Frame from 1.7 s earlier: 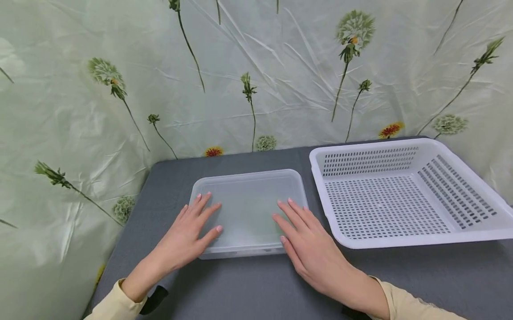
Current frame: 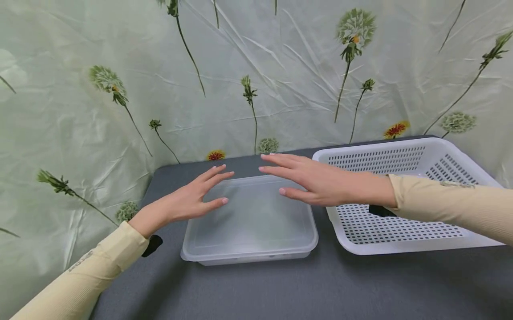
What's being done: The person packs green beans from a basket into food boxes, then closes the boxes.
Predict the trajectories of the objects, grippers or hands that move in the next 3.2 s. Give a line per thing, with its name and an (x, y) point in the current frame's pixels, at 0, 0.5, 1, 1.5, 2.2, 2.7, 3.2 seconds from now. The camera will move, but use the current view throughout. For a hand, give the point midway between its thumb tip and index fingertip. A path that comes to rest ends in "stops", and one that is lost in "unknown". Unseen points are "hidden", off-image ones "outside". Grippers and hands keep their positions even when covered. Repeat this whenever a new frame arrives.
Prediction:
left hand: (227, 188) (228, 190) (231, 197) (232, 199) (231, 213) (229, 236) (229, 234)
right hand: (267, 182) (260, 186) (266, 194) (265, 196) (269, 209) unknown

